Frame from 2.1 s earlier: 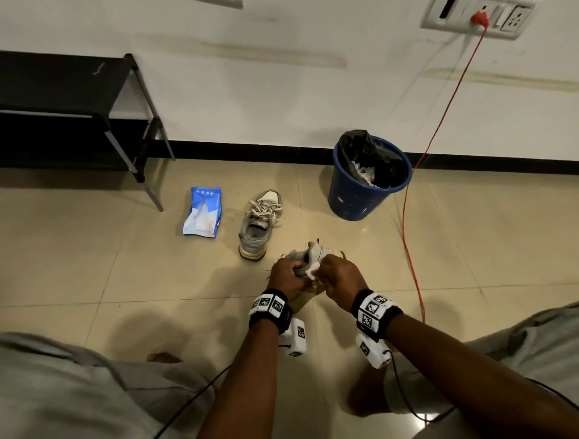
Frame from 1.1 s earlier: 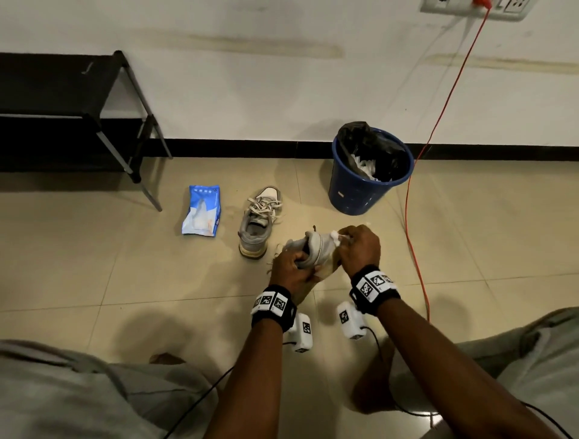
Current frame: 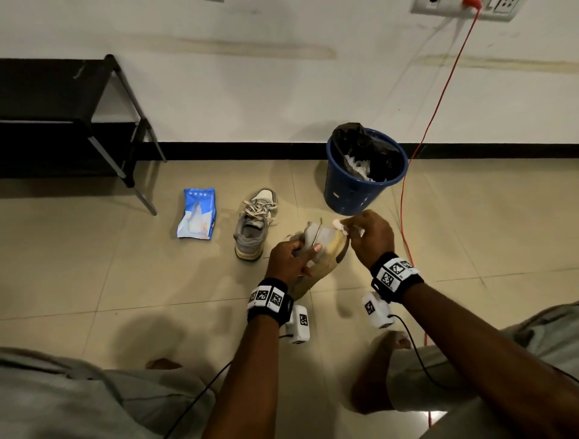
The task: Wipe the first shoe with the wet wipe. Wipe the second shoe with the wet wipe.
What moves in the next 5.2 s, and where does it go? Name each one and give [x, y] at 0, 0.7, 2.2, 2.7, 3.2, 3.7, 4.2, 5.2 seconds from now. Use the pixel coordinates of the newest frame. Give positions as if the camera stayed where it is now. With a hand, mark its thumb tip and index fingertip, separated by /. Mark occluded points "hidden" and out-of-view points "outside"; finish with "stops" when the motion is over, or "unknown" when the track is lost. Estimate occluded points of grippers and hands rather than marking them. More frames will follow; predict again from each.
grey and white sneaker: [317, 253] [319, 262] [315, 269] [313, 263] [323, 262] [329, 266] [315, 245] [291, 230]
white wet wipe: [339, 225] [337, 236] [334, 248] [341, 247] [331, 244] [340, 247] [341, 280] [300, 280]
left hand: [316, 244]/[315, 250] [316, 252]/[315, 251] [316, 274]/[316, 270] [325, 281]/[327, 273] [305, 231]/[328, 250] [330, 248]/[329, 260] [341, 265]/[327, 266] [273, 244]/[267, 228]
right hand: [350, 228]/[345, 223] [345, 243]/[344, 241] [334, 251]/[335, 249] [349, 252]/[346, 247] [333, 254]/[333, 251] [349, 254]/[345, 250] [342, 289]/[340, 284] [304, 280]/[304, 276]

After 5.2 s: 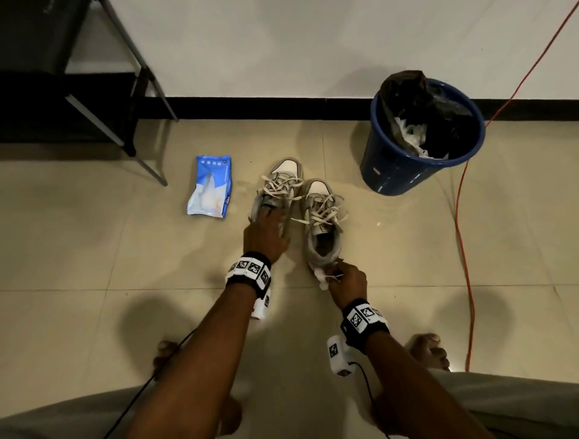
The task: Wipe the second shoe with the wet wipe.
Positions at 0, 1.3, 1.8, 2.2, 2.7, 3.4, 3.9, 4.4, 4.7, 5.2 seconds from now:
grey and white sneaker: [276, 197] [283, 292] [278, 294] [273, 296] [278, 291] [283, 281] [282, 282] [282, 280] [269, 286] [269, 296]
white wet wipe: [322, 278] [306, 264] [297, 248] [286, 260] [301, 257] [304, 269] [318, 261] [316, 261] [293, 268] [294, 265]
left hand: [292, 234]/[286, 214] [314, 314]/[278, 255] [309, 315]/[278, 261] [307, 316]/[277, 266] [309, 306]/[276, 262] [312, 288]/[278, 251] [314, 293]/[275, 250] [307, 296]/[271, 252] [288, 306]/[263, 248] [286, 320]/[258, 268]
right hand: [328, 279]/[328, 273] [306, 270]/[304, 260] [307, 251]/[297, 241] [306, 270]/[290, 260] [302, 273]/[300, 269] [314, 287]/[306, 276] [320, 275]/[319, 266] [324, 268]/[320, 262] [299, 277]/[292, 269] [293, 267]/[290, 262]

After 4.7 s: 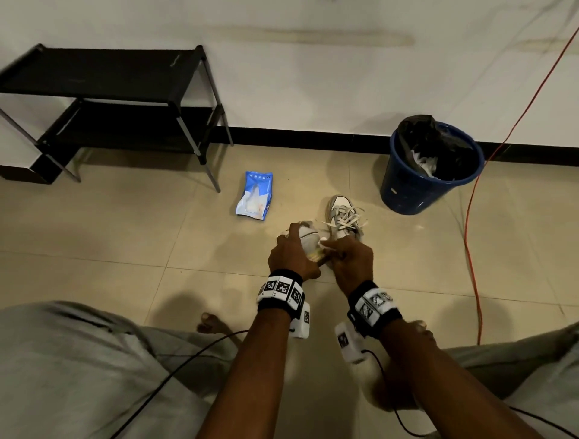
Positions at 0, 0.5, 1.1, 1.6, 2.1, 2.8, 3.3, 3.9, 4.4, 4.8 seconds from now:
grey and white sneaker: [311, 242] [312, 249] [308, 239] [313, 246] [308, 244] [300, 239] [298, 240] [295, 246] stops
white wet wipe: [325, 244] [326, 243] [305, 237] [324, 232] [322, 241] [304, 251] [308, 244] [298, 251] [295, 253] [308, 253]
left hand: [319, 273]/[303, 229] [317, 284]/[297, 243] [318, 278]/[300, 241] [323, 280]/[304, 241] [313, 273]/[299, 239] [308, 266]/[294, 235] [303, 271]/[289, 234] [302, 277]/[285, 236] stops
right hand: [329, 252]/[324, 244] [325, 244]/[323, 240] [309, 245]/[305, 248] [328, 231]/[326, 228] [328, 252]/[322, 246] [316, 264]/[307, 258] [316, 247]/[310, 239] [310, 255]/[303, 245] [306, 253]/[302, 250] [314, 254]/[310, 249]

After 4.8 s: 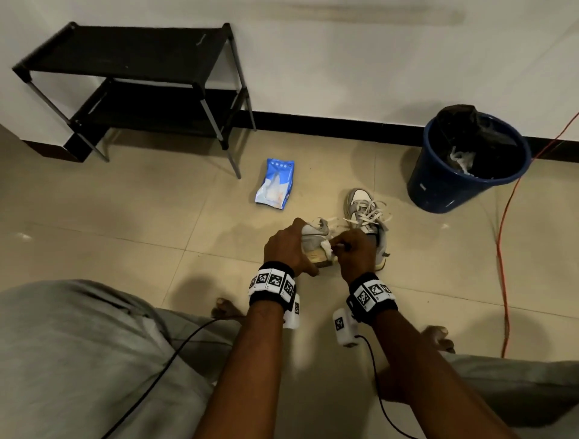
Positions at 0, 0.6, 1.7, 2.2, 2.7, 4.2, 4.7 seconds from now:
grey and white sneaker: [317, 243] [322, 234] [320, 236] [306, 243] [312, 238] [304, 235] [308, 234]
white wet wipe: [327, 247] hidden [337, 246] [311, 256] [303, 254] [294, 234] [309, 242]
left hand: [323, 274]/[308, 232] [326, 256]/[312, 231] [334, 260]/[296, 209] [305, 273]/[291, 233] [301, 276]/[283, 237] [313, 272]/[290, 237] [311, 267]/[300, 224]
right hand: [333, 249]/[329, 244] [318, 236]/[316, 229] [342, 249]/[338, 242] [314, 259]/[311, 254] [310, 264]/[306, 257] [300, 238]/[298, 232] [312, 247]/[312, 242]

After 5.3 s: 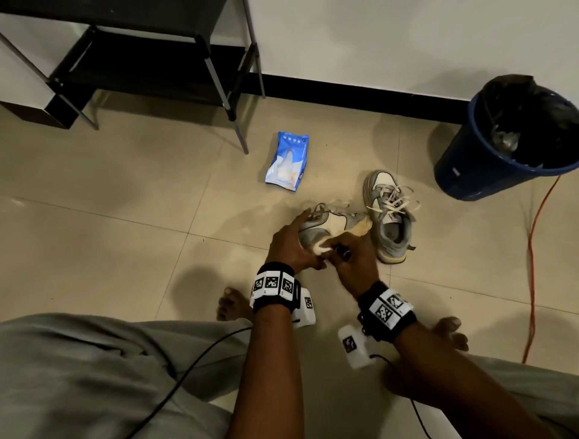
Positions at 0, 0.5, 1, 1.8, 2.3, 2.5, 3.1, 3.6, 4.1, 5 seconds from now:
grey and white sneaker: [331, 228] [331, 233] [329, 235] [333, 232] [337, 231] [335, 237] [340, 229] [330, 243] [331, 241] [333, 238]
white wet wipe: [321, 247] [344, 241] [330, 249] [349, 240] [325, 247] [332, 242] [313, 242] [325, 228] [330, 227] [341, 234]
left hand: [326, 268]/[309, 212] [329, 267]/[303, 230] [321, 272]/[295, 237] [327, 266]/[306, 222] [330, 273]/[308, 243] [332, 281]/[308, 253] [322, 268]/[316, 251] [324, 279]/[317, 255] [320, 277]/[317, 260] [325, 281]/[305, 253]
right hand: [327, 252]/[327, 248] [346, 248]/[345, 241] [342, 256]/[334, 251] [358, 247]/[353, 239] [330, 256]/[326, 249] [339, 249]/[334, 244] [321, 258]/[315, 251] [335, 237]/[326, 231] [336, 234]/[333, 230] [351, 244]/[346, 237]

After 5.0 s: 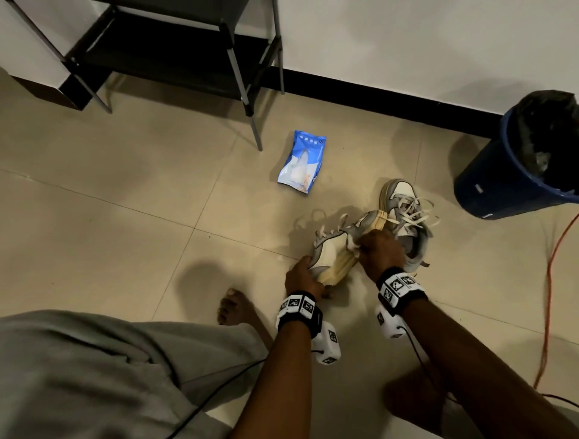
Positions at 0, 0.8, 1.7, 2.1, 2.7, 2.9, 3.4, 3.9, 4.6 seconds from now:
white wet wipe: [353, 245] [353, 245] [366, 235] [375, 228] [365, 225] [365, 226] [345, 238] [361, 243] [374, 238]
left hand: [332, 292]/[313, 261] [333, 276]/[316, 258] [359, 278]/[321, 256] [359, 279]/[322, 257] [359, 280]/[323, 258] [362, 282]/[326, 259] [361, 284]/[326, 262] [359, 280]/[322, 257] [331, 289]/[306, 255]
right hand: [362, 256]/[357, 248] [367, 261]/[358, 248] [380, 248]/[369, 239] [384, 242]/[378, 233] [377, 237]/[368, 229] [372, 232]/[367, 225] [356, 254]/[348, 246] [374, 252]/[365, 250] [381, 248]/[376, 238]

